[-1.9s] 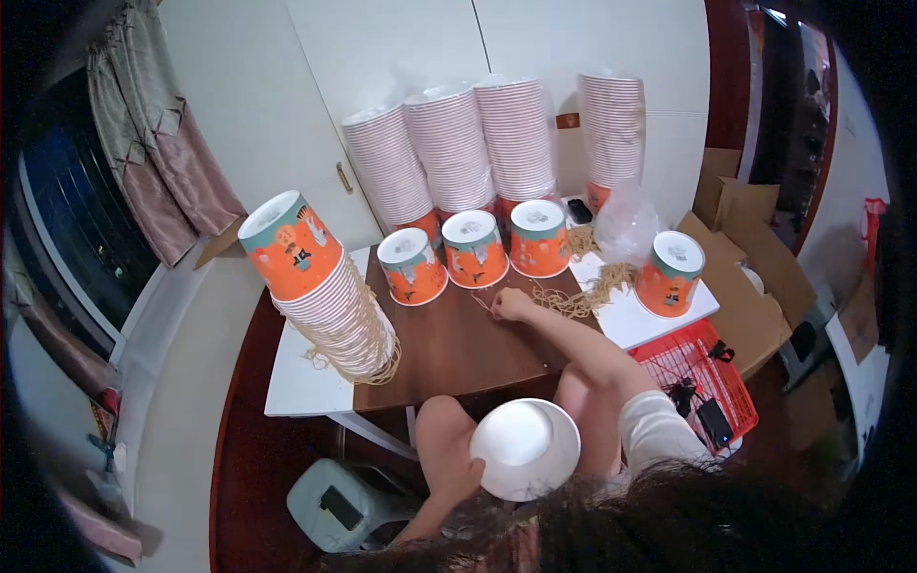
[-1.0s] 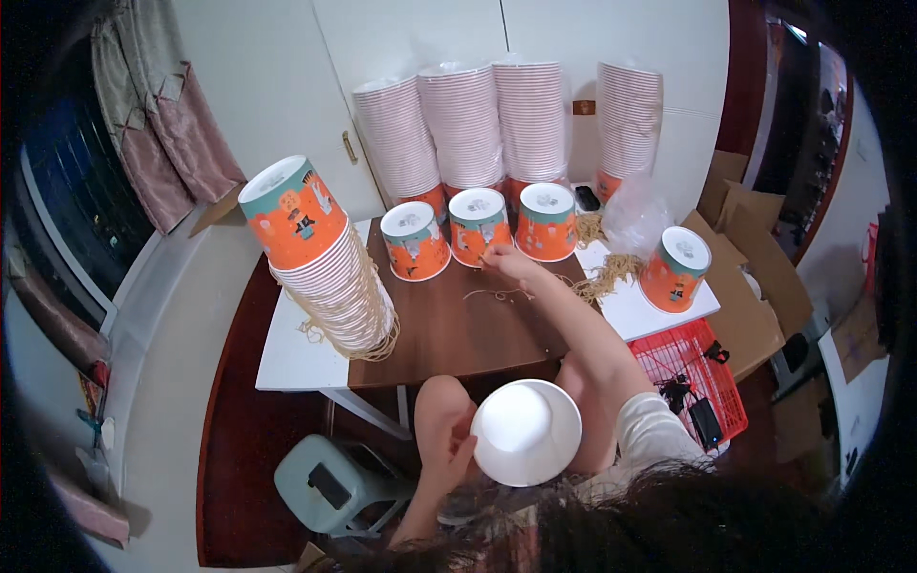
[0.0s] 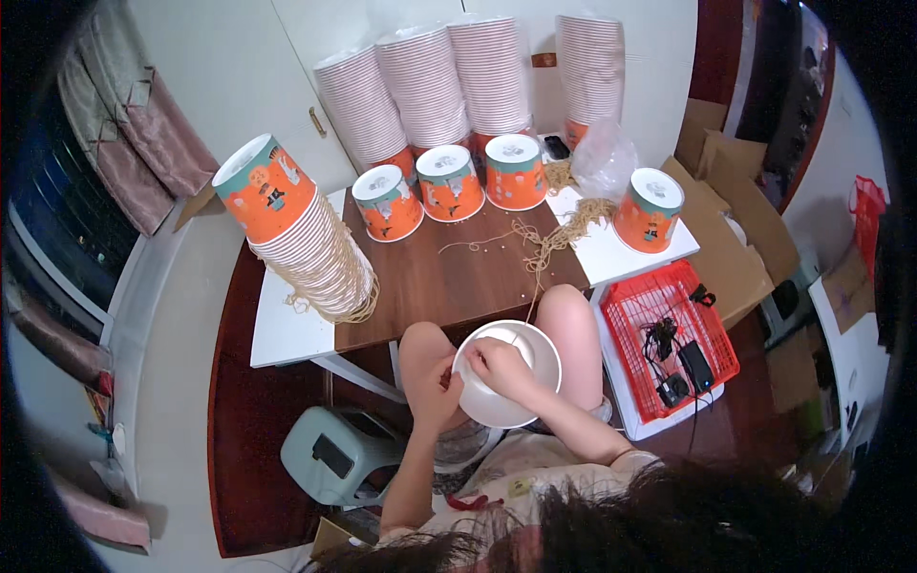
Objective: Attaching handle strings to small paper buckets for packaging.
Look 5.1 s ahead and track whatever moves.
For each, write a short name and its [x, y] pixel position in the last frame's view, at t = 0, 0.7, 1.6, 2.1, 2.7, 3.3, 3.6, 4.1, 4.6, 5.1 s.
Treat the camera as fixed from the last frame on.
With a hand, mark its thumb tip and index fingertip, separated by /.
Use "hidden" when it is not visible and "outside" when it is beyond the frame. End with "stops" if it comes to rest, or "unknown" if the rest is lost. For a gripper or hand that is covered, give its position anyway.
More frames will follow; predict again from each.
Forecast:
tan twine handle string: [521, 329] [519, 342] [517, 343] [519, 344] [456, 376] [464, 345] [458, 339] [456, 340] [450, 327] [459, 355]
left hand: [460, 375]/[459, 358] [457, 391]/[453, 376] [454, 392]/[452, 375] [445, 382]/[451, 372] [398, 374]/[398, 375] [450, 355]/[454, 340] [463, 360]/[467, 361] [447, 345]/[448, 356] [459, 350]/[459, 354] [445, 350]/[452, 353]
right hand: [471, 355]/[471, 354] [466, 382]/[468, 378] [462, 381]/[465, 377] [462, 380]/[463, 374] [491, 385]/[494, 379] [465, 353]/[463, 351] [456, 333]/[455, 333] [454, 335]/[449, 334] [439, 302]/[434, 303] [467, 350]/[469, 347]

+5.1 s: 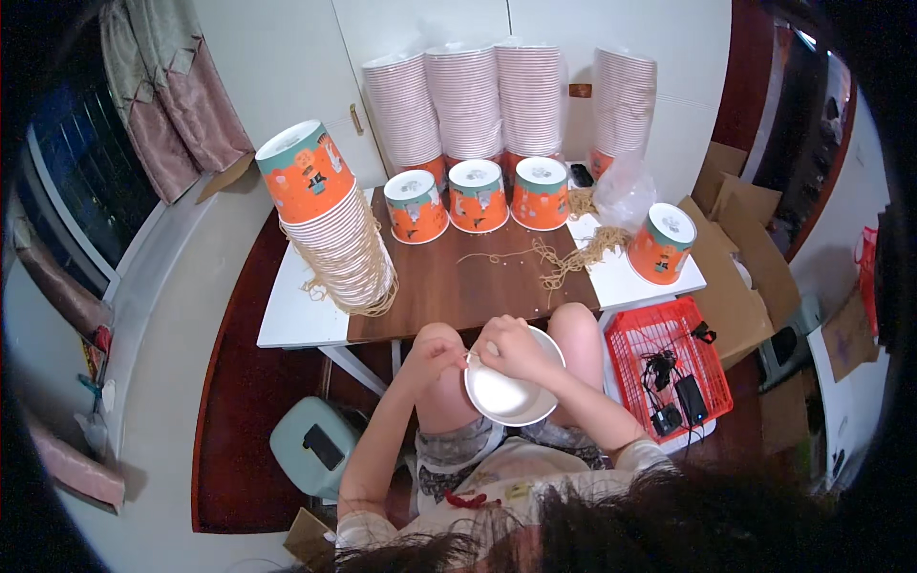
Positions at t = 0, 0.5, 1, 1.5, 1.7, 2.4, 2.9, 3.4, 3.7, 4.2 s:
left hand: [458, 351]/[465, 355] [460, 360]/[460, 356] [467, 355]/[454, 351] [456, 375]/[454, 369] [464, 382]/[465, 378] [465, 371]/[463, 367] stops
right hand: [480, 353]/[482, 351] [462, 398]/[460, 396] [471, 366]/[473, 360] [475, 363]/[477, 360] [473, 364]/[475, 362] [474, 367]/[473, 364] [473, 369]/[474, 365] [472, 371]/[474, 367] stops

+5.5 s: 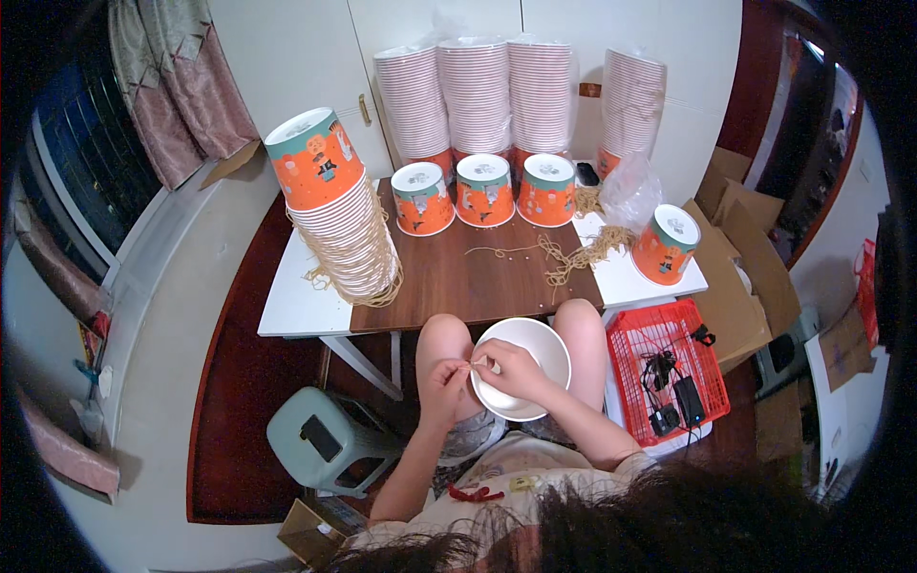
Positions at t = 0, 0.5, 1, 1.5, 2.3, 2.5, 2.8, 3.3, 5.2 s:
tan twine handle string: [476, 364] [474, 368] [474, 366] [476, 367] [477, 367] [475, 362] [483, 364] [507, 383] [487, 388]
left hand: [463, 368]/[467, 364] [463, 367]/[458, 362] [465, 369]/[459, 364] [470, 369]/[460, 363] [468, 370]/[457, 361] [468, 370]/[457, 362] [468, 371]/[457, 363] [467, 371]/[459, 365] [476, 392]/[476, 384]
right hand: [480, 367]/[477, 360] [479, 373]/[480, 368] [479, 371]/[482, 367] [483, 368]/[487, 358] [489, 366]/[485, 361] [486, 357]/[477, 354] [499, 368]/[500, 361] [553, 394]/[553, 376] [495, 391]/[493, 386]

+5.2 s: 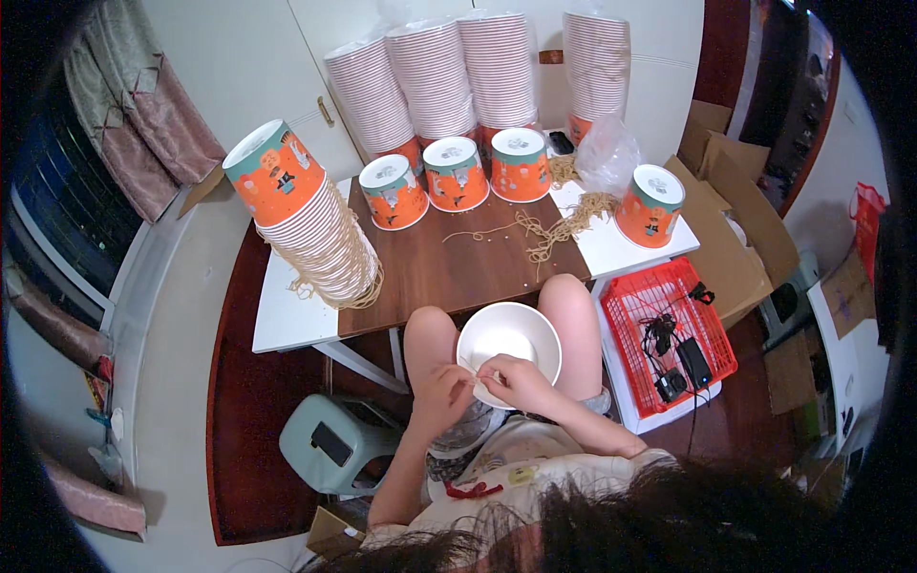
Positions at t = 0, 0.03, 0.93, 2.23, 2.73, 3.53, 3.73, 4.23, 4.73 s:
left hand: [466, 383]/[465, 375] [468, 384]/[467, 376] [471, 386]/[467, 375] [466, 385]/[461, 382] [466, 386]/[465, 379] [470, 400]/[466, 392] [472, 405]/[469, 399] stops

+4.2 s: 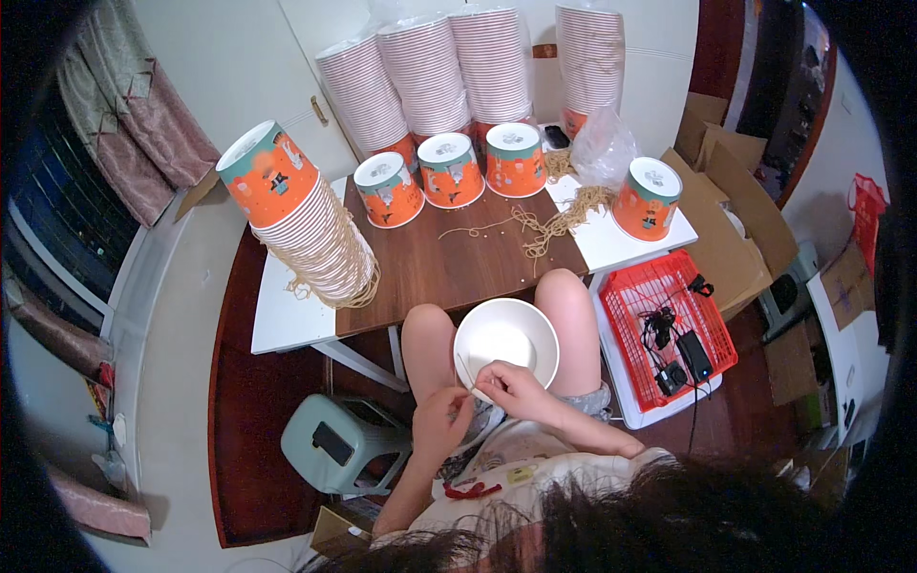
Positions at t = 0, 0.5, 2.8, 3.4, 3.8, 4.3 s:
orange paper bucket with white inside: [506, 350] [506, 351] [510, 373] stops
tan twine handle string: [470, 382] [472, 385] [493, 464] stops
left hand: [469, 399]/[463, 392] [474, 397]/[470, 395] [483, 454]/[488, 460] [501, 467]/[506, 471] [499, 467]/[503, 471] [495, 461]/[502, 466]
right hand: [481, 386]/[481, 383] [485, 392]/[484, 389] [522, 478]/[509, 470] [528, 486]/[515, 479] [523, 486]/[508, 481] [515, 489]/[504, 483]

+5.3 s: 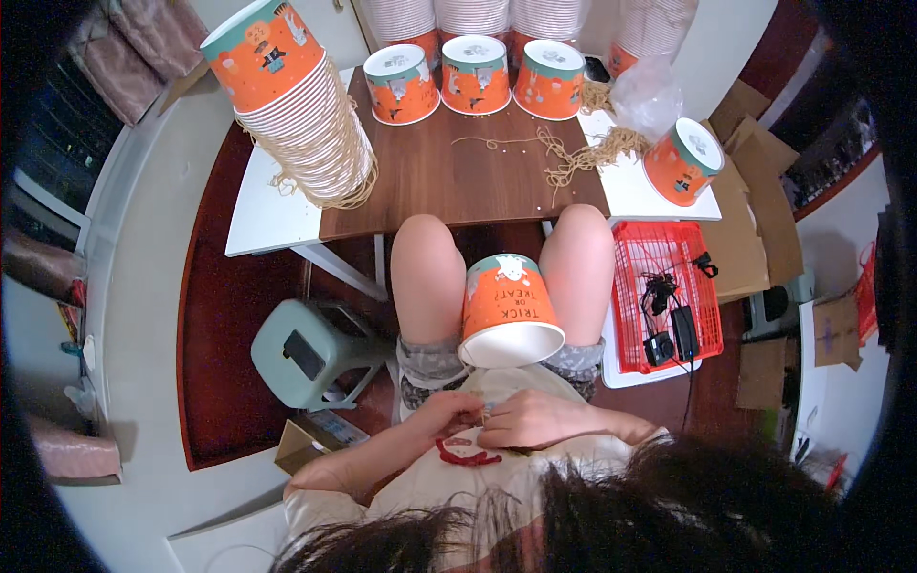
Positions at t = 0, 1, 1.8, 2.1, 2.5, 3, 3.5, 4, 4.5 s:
orange paper bucket with white inside: [510, 311] [510, 311] [510, 311] [510, 311] [510, 311] [510, 311] [510, 311] [509, 322] [500, 288]
tan twine handle string: [483, 410] [490, 406] [473, 385] [467, 392] [467, 387] [467, 390] [475, 395] [533, 338] [624, 343]
left hand: [478, 401]/[477, 409] [471, 365]/[468, 374] [472, 376]/[474, 379] [462, 358]/[460, 362] [460, 358]/[461, 363] [457, 359]/[459, 361] [456, 363]/[453, 362] [452, 301]/[444, 301] [535, 244]/[540, 244]
right hand: [504, 444]/[490, 437] [542, 451]/[540, 453] [477, 392]/[479, 390] [483, 417]/[484, 412] [487, 422]/[490, 415] [484, 422]/[488, 415] [496, 423]/[496, 416] [612, 405]/[617, 392] [695, 374]/[697, 363]

